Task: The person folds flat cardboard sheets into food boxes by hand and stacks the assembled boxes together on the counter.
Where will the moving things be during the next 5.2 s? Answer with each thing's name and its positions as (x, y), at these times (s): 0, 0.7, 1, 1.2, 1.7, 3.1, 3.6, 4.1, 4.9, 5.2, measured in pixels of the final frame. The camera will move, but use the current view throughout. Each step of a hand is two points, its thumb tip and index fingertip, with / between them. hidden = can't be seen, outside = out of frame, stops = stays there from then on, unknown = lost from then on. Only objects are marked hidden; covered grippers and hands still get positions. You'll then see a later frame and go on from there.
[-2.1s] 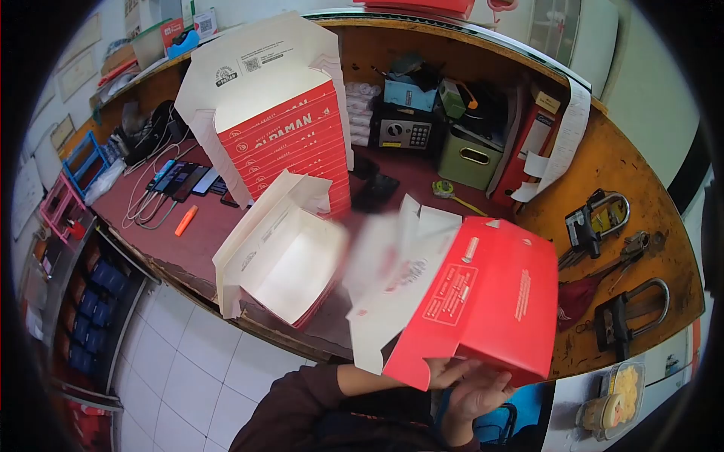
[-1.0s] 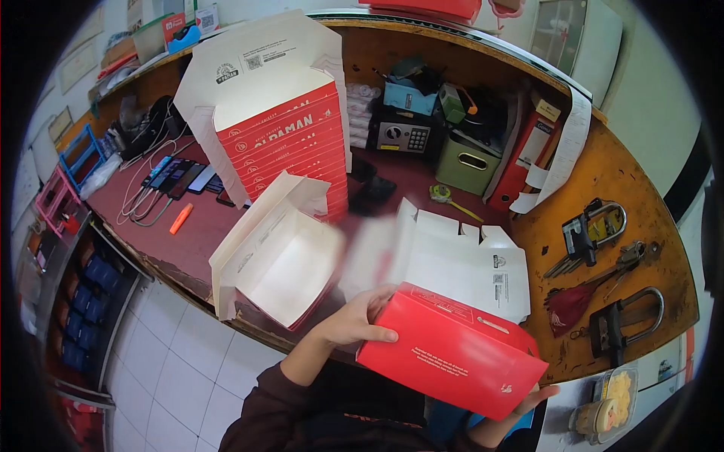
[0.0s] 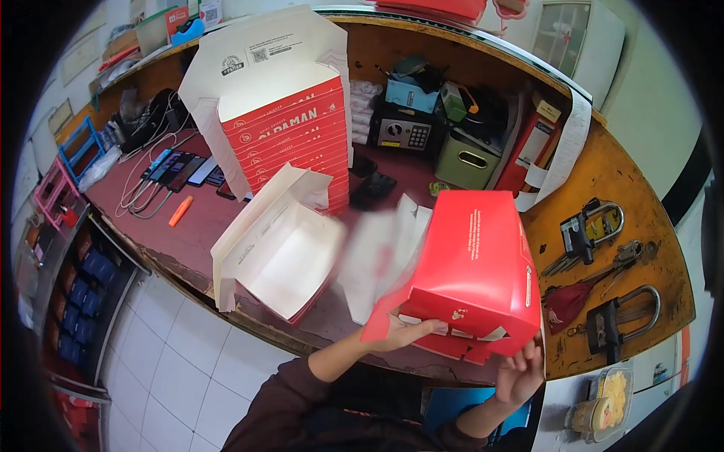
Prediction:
red and white cardboard food box: (469, 271) (463, 288) (479, 287) (459, 288) (432, 272) (289, 249) (283, 247) stops
red and white cardboard food box: (414, 232) (414, 232) (414, 232) (414, 232) (414, 232) (414, 232) (414, 232) (414, 232) (414, 232) (473, 199)
left hand: (438, 328)/(439, 282) (452, 342)/(459, 315) (426, 303)/(432, 301) (423, 305)/(423, 314) (387, 304)/(382, 275) (251, 307)/(249, 287) (286, 316)/(247, 286) (285, 307)/(249, 291) (426, 319)/(435, 295) (436, 281)/(439, 277)
right hand: (542, 354)/(541, 333) (494, 334)/(497, 321) (488, 323)/(511, 305) (453, 322)/(482, 300) (400, 336)/(406, 315) (267, 301)/(270, 296) (304, 205)/(324, 203) (311, 199)/(321, 212) (454, 322)/(447, 312) (426, 342)/(416, 336)

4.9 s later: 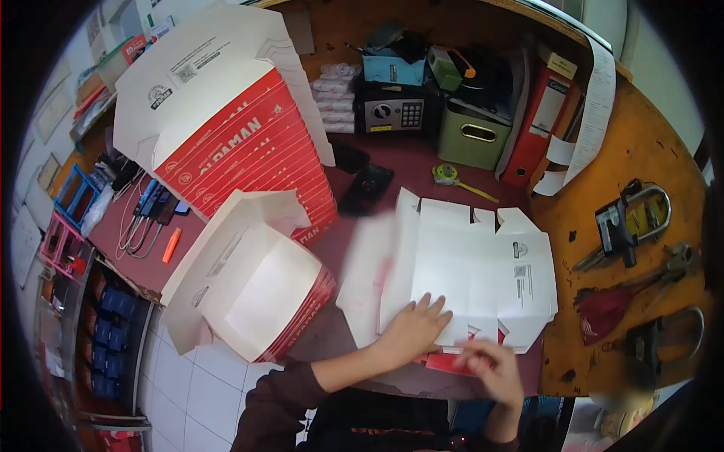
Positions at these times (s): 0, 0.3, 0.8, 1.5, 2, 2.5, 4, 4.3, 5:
red and white cardboard food box: (469, 273) (483, 264) (487, 259) (476, 296) (490, 304) (524, 326) (453, 240) (478, 272) (497, 289)
left hand: (439, 343)/(447, 314) (445, 306)/(449, 299) (438, 311)/(442, 301) (481, 350)/(490, 327) (490, 373)/(496, 346) (467, 374)/(478, 337) (416, 345)/(417, 322) (452, 364)/(439, 327) (398, 317)/(421, 338)
right hand: (469, 357)/(461, 343) (438, 377)/(426, 369) (425, 350)/(417, 353) (553, 377)/(569, 365) (539, 394)/(550, 376) (499, 408)/(538, 384) (555, 350)/(547, 324) (504, 358)/(514, 352) (484, 372)/(532, 330)

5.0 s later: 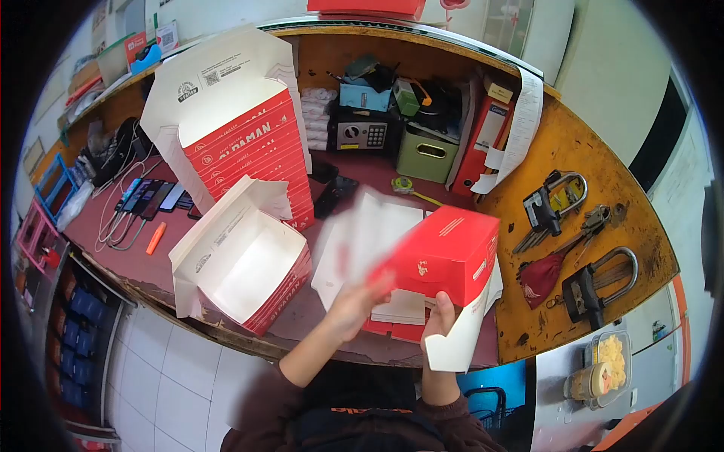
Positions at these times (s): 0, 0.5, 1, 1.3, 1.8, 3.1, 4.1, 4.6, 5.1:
red and white cardboard food box: (443, 258) (429, 288) (322, 252) (240, 252) (242, 255) (253, 254) stops
left hand: (368, 267)/(386, 284) (391, 335)/(373, 312) (277, 333)/(271, 316) (224, 332)/(224, 323) (234, 333)/(235, 327) (272, 313)/(240, 295) (408, 316)/(415, 285) (412, 319)/(404, 295) (401, 323)/(398, 299)
right hand: (437, 295)/(468, 266) (414, 315)/(436, 279) (307, 332)/(310, 324) (225, 332)/(234, 319) (243, 322)/(244, 317) (270, 210)/(285, 207) (430, 307)/(416, 309) (353, 207)/(347, 202) (346, 216)/(337, 208)

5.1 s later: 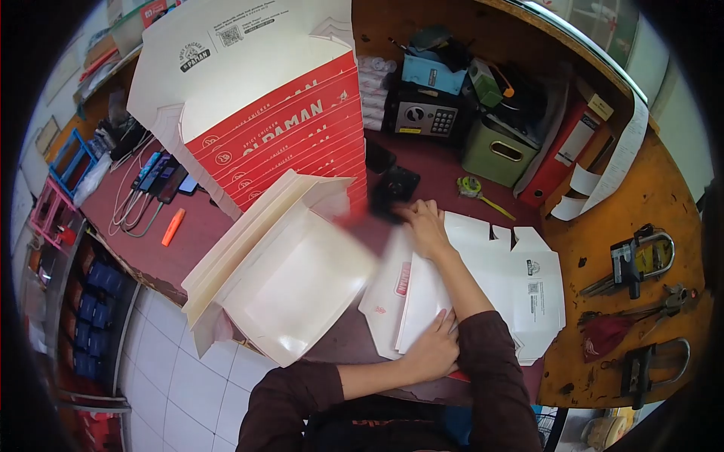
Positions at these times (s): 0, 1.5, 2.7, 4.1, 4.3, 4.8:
red and white cardboard food box: (492, 282) (492, 282) (492, 282) (486, 235) (477, 265) (484, 271)
black smartphone: (393, 192) (395, 194) (394, 189) hidden hidden (425, 164)
left hand: (457, 365)/(458, 336) (462, 362)/(463, 333) (461, 360)/(452, 343) (494, 332)/(494, 307) (514, 357)/(515, 327) (515, 352)/(523, 318)
right hand: (407, 226)/(397, 213) (388, 201)/(397, 178) (383, 206)/(390, 179) (500, 371)/(487, 365) (577, 372)/(576, 362) (566, 381)/(563, 367)

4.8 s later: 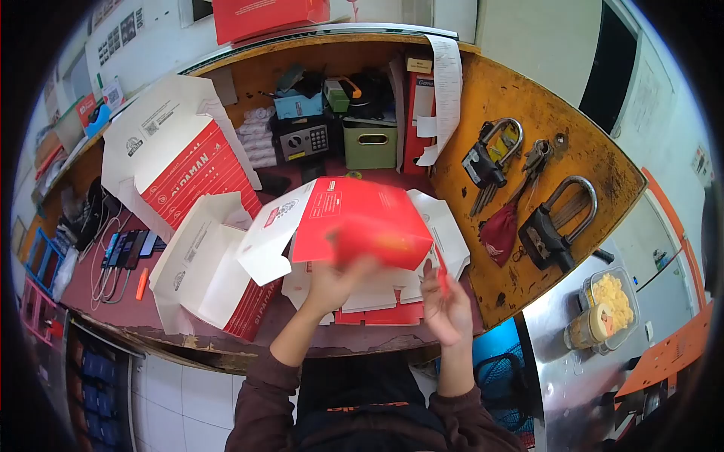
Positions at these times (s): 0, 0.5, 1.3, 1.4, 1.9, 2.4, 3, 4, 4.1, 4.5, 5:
red and white cardboard food box: (353, 226) (370, 242) (373, 301) (379, 285) (349, 255) (384, 255) (371, 240) (364, 275) (346, 265) (197, 274) (209, 269)
left hand: (367, 258)/(360, 231) (352, 263)/(358, 241) (289, 251)/(312, 246) (284, 249)/(311, 246) (253, 262)/(305, 247) (369, 310)/(357, 264) (355, 282)/(344, 260) (308, 312)/(283, 287) (298, 302)/(292, 285) (208, 340)/(201, 328) (216, 339)/(216, 334)
right hand: (453, 276)/(439, 264) (429, 276)/(429, 267) (419, 307)/(413, 279) (458, 301)/(445, 274) (428, 273)/(417, 260) (392, 276)/(394, 257) (397, 270)/(402, 262) (347, 298)/(347, 283) (329, 315)/(323, 302) (222, 340)/(224, 332) (218, 329)/(227, 318)

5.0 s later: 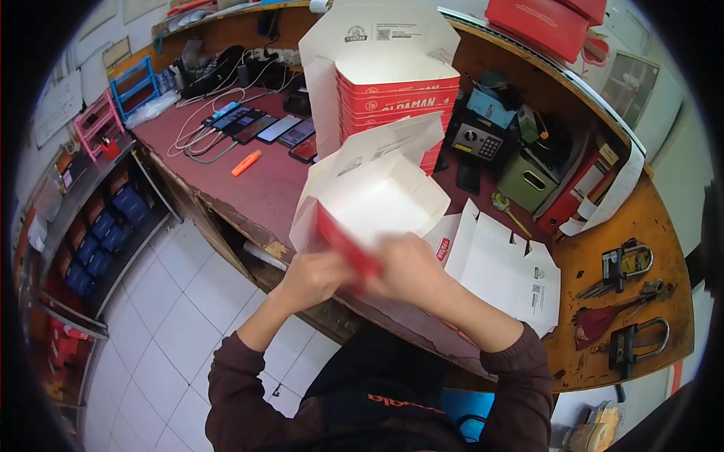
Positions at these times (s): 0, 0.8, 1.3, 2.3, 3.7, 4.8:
red and white cardboard food box: (379, 203) (375, 221) (378, 202) (380, 195) stops
red and white cardboard food box: (503, 271) (503, 271) (503, 271) (503, 271) (577, 306) (564, 301)
left hand: (343, 274)/(352, 271) (345, 264)/(341, 244) (369, 264)/(341, 244) (487, 321)/(501, 298) (534, 265)/(550, 271) (499, 309)/(518, 313)
right hand: (371, 271)/(386, 265) (376, 226)/(387, 226) (426, 171)/(427, 174) (489, 346)/(480, 338) (557, 337)/(577, 328) (560, 331)/(566, 316)

